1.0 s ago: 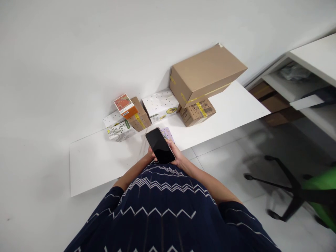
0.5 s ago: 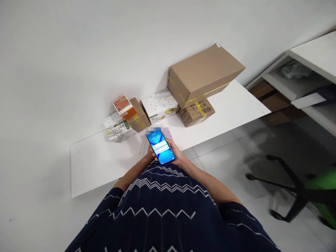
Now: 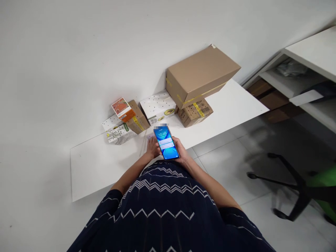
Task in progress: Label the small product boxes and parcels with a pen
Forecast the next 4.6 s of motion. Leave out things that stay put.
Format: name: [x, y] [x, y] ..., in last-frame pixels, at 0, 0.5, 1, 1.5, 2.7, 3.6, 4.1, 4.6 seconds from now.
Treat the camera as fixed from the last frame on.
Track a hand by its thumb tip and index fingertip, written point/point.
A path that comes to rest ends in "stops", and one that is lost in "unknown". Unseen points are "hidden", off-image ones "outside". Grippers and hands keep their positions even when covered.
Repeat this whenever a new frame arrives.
smartphone with illustrated case: [166, 143] [183, 138] [187, 137] stops
small purple patterned box: [159, 140] [154, 144] [128, 148] [125, 149] stops
white speckled box: [158, 108] [158, 108] [158, 108] [158, 107] [162, 117] [164, 119] [167, 128] [163, 138]
black pen: hidden [171, 140] [171, 140] [171, 140] [171, 140] [188, 124] [196, 137] [190, 146]
left hand: [165, 145]/[164, 140] [154, 154]/[154, 137] [131, 156]/[126, 143] [159, 126]/[153, 116] [156, 135]/[152, 123] [152, 129]/[151, 124] [151, 140]/[149, 131] [146, 146]/[146, 143]
right hand: [170, 136]/[160, 140] [184, 139]/[187, 135] [183, 142]/[187, 136] [173, 115]/[175, 110] [170, 135]/[173, 132] [182, 122]/[182, 122] [186, 136]/[187, 134] [182, 144]/[182, 146]

